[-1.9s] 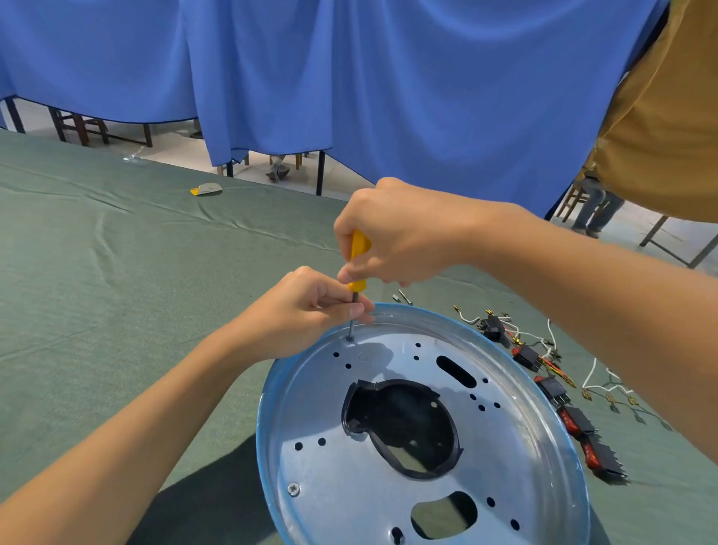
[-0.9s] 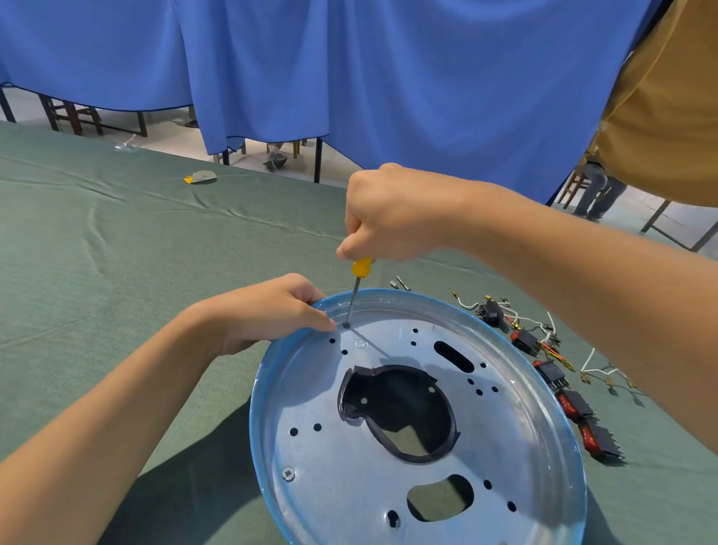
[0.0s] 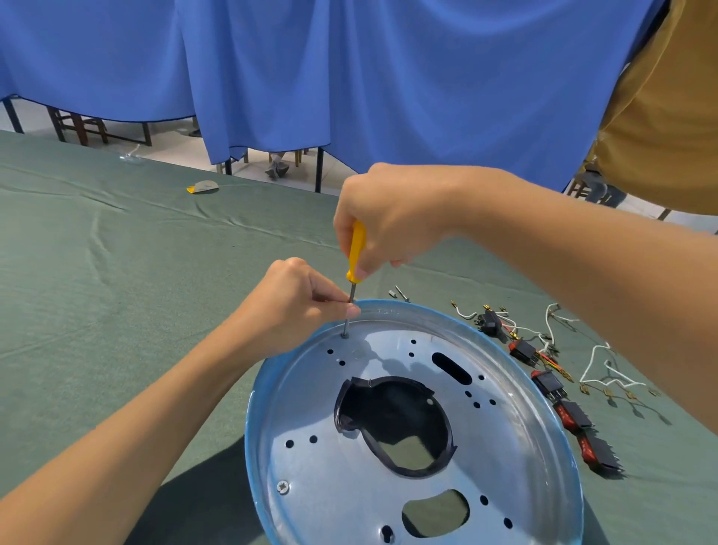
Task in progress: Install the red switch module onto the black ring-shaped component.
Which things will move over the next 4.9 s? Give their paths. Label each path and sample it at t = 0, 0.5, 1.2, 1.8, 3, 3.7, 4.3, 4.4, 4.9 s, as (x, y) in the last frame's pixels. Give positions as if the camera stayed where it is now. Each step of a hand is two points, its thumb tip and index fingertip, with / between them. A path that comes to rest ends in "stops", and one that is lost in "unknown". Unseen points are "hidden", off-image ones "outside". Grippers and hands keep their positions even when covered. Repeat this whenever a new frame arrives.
yellow-handled screwdriver: (355, 270) (345, 277) (343, 284) (354, 280) (353, 277) (356, 275) (350, 276) (350, 274) (355, 278)
left hand: (354, 310)/(349, 314) (364, 306)/(359, 309) (363, 313)/(360, 317) (361, 319)/(358, 319) (365, 312)/(356, 331) (361, 311)/(352, 332) (358, 308)/(330, 329) (359, 307)/(329, 331) (361, 312)/(341, 333)
right hand: (345, 276)/(357, 265) (332, 260)/(348, 267) (333, 261)/(348, 280) (330, 274)/(352, 265) (336, 246)/(362, 260) (341, 264)/(359, 261) (329, 257)/(354, 262) (325, 251)/(365, 261) (339, 261)/(371, 268)

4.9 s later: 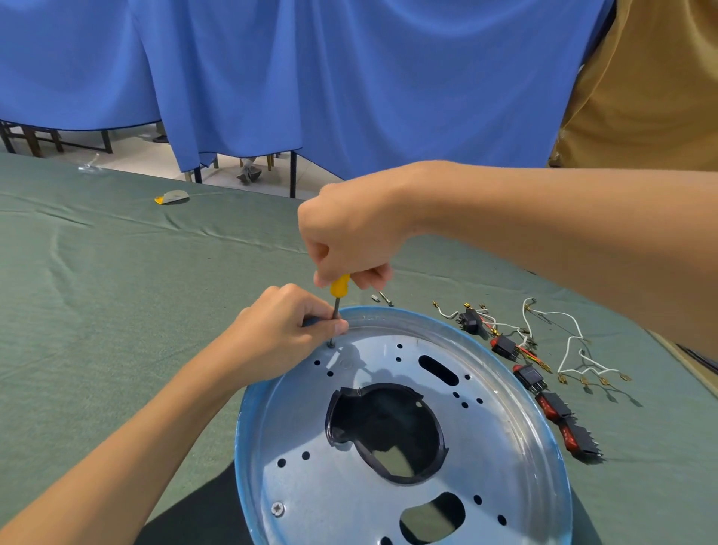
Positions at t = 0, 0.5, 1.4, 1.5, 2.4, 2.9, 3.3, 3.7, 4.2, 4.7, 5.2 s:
yellow-handled screwdriver: (339, 288) (339, 290) (340, 288) (345, 288) (364, 298) (367, 294) (359, 267) (354, 235) (359, 265) (356, 270) (359, 288)
left hand: (346, 320)/(327, 343) (346, 323)/(329, 340) (346, 327)/(333, 349) (341, 324)/(337, 340) (336, 318)/(327, 360) (340, 311)/(345, 352) (338, 325)/(341, 358) (339, 320)/(349, 355) (335, 299)/(352, 343) (335, 300)/(352, 343) (340, 310)/(354, 341)
right hand: (321, 272)/(354, 277) (323, 275)/(360, 281) (315, 271)/(349, 277) (322, 269)/(355, 275) (352, 338)/(362, 328) (357, 323)/(366, 315) (349, 288)/(342, 277) (336, 205)/(346, 195) (348, 235)/(355, 221) (345, 242)/(353, 229) (345, 268)/(363, 259)

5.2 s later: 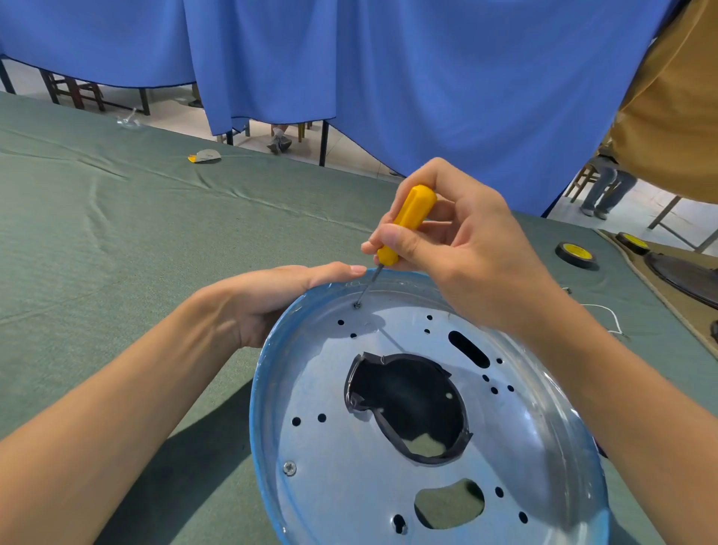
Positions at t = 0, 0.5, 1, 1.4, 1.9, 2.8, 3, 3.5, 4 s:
yellow-handled screwdriver: (390, 251) (374, 235) (389, 244) (388, 239) (395, 257) (367, 304) (367, 297) (370, 304) (369, 293)
right hand: (377, 229)/(398, 220) (353, 191)/(393, 188) (350, 197)/(391, 217) (364, 209)/(389, 218) (380, 274)/(374, 276) (373, 305)/(365, 301) (357, 293)/(370, 298) (370, 296)/(355, 295) (362, 293)/(362, 295)

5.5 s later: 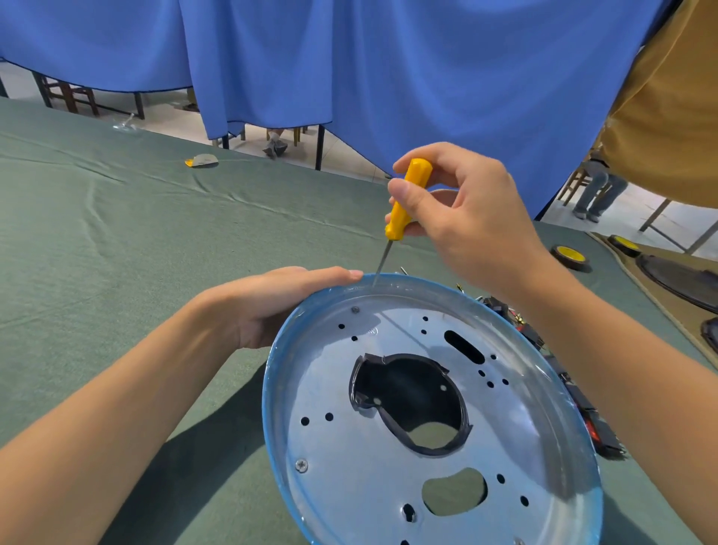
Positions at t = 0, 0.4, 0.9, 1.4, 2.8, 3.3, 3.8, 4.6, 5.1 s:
yellow-handled screwdriver: (398, 221) (387, 231) (378, 239) (372, 241) (363, 245) (366, 255) (355, 246) (369, 254) (367, 253)
left hand: (363, 279)/(362, 319) (364, 277)/(364, 317) (364, 279)/(364, 319) (364, 281)/(356, 322) (377, 294)/(373, 290) (372, 290)/(365, 281) (362, 281)/(356, 287) (371, 275)/(375, 288) (367, 280)/(377, 289)
right hand: (392, 180)/(394, 175) (383, 191)/(381, 178) (373, 203)/(368, 191) (368, 218)/(359, 212) (328, 217)/(359, 213) (341, 219)/(374, 232) (345, 239)/(353, 232) (345, 232)/(372, 238) (344, 232)/(367, 230)

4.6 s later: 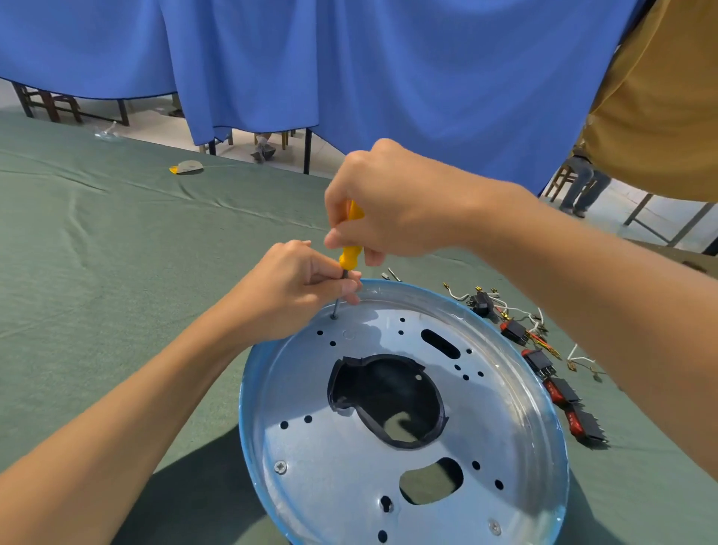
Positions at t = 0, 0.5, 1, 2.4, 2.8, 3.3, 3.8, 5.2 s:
yellow-handled screwdriver: (350, 256) (354, 256) (351, 251) (359, 268) (448, 250) (527, 332) (568, 302) (564, 291)
round blue metal base with black ring: (403, 416) (403, 416) (403, 416) (403, 416) (403, 416) (406, 435) (433, 389) (354, 329)
left hand: (355, 277)/(360, 290) (351, 282)/(361, 290) (350, 282)/(354, 290) (349, 288)/(355, 301) (330, 261)/(333, 257) (333, 304)/(327, 323) (351, 253)/(348, 271) (391, 374)/(392, 324)
right hand: (326, 236)/(353, 240) (325, 235)/(347, 233) (316, 228)/(357, 217) (324, 256)/(356, 254) (425, 232)/(466, 253) (464, 327)/(496, 341) (491, 278)/(512, 311) (501, 256)/(500, 298)

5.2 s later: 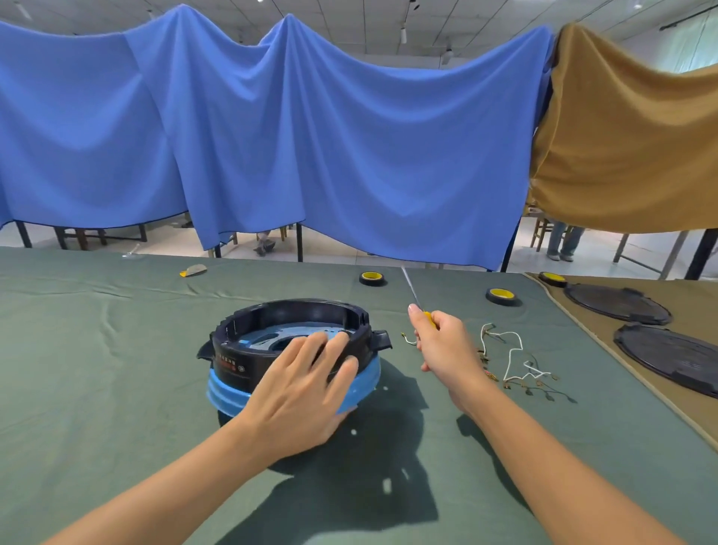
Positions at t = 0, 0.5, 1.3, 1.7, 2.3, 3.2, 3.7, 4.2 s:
yellow-handled screwdriver: (426, 316) (380, 326) (359, 337) (391, 339) hidden hidden (404, 356) (404, 356)
round blue metal base with black ring: (294, 360) (285, 352) (262, 365) (264, 368) (257, 357) stops
long silver screw: (356, 330) (356, 330) (356, 330) (356, 330) hidden hidden (343, 319) (326, 325)
left hand: (344, 403)/(336, 361) (328, 409)/(307, 369) (330, 323)/(309, 333) (348, 341)/(327, 336) (332, 351)/(315, 340) (332, 351)/(316, 333) (334, 354)/(325, 336) (338, 351)/(333, 327)
right hand: (412, 302)/(420, 333) (358, 323)/(384, 346) (348, 362)/(352, 367) (401, 350)/(407, 345) (346, 329)/(343, 321) (355, 330)/(350, 331) (328, 318)/(324, 314) (330, 327)/(323, 323)

